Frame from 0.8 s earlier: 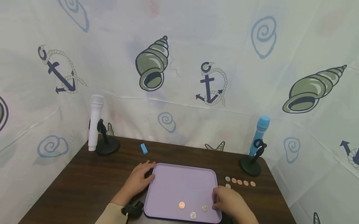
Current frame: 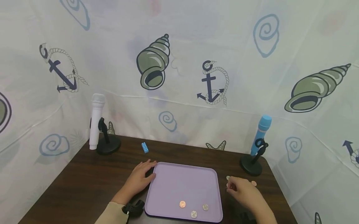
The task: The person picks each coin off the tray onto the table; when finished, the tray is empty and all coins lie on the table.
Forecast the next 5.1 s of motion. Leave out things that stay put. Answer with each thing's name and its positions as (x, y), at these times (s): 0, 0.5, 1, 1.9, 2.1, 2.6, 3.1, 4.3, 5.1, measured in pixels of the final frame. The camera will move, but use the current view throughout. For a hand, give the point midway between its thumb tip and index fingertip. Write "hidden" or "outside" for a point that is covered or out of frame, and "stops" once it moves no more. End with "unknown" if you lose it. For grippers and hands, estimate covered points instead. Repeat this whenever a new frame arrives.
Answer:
silver coin: (228, 185) (242, 186) (240, 187) (234, 188) stops
right hand: (223, 190) (236, 185) (236, 188) (230, 193) (230, 192) (229, 190) (207, 195) (200, 212) (200, 208)

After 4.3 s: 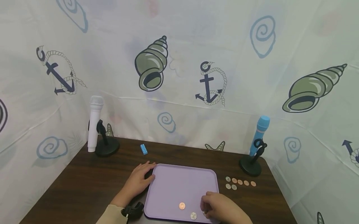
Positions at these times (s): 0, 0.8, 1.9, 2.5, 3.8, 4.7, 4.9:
silver coin: (205, 210) hidden hidden (238, 195) (240, 189) stops
right hand: (200, 213) (199, 210) (230, 189) (234, 191) (240, 181) (186, 212) (183, 214)

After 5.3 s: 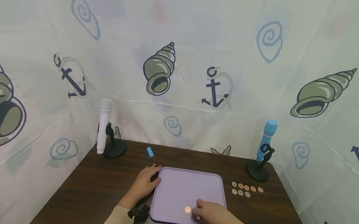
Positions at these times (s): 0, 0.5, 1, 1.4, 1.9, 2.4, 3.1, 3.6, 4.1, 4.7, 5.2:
silver coin: (199, 218) hidden hidden hidden (257, 193) (256, 194) (256, 195) stops
right hand: (192, 221) (195, 218) (211, 205) (242, 194) (252, 193) (252, 194) (251, 196) (248, 196) (250, 192) (190, 214) (185, 213)

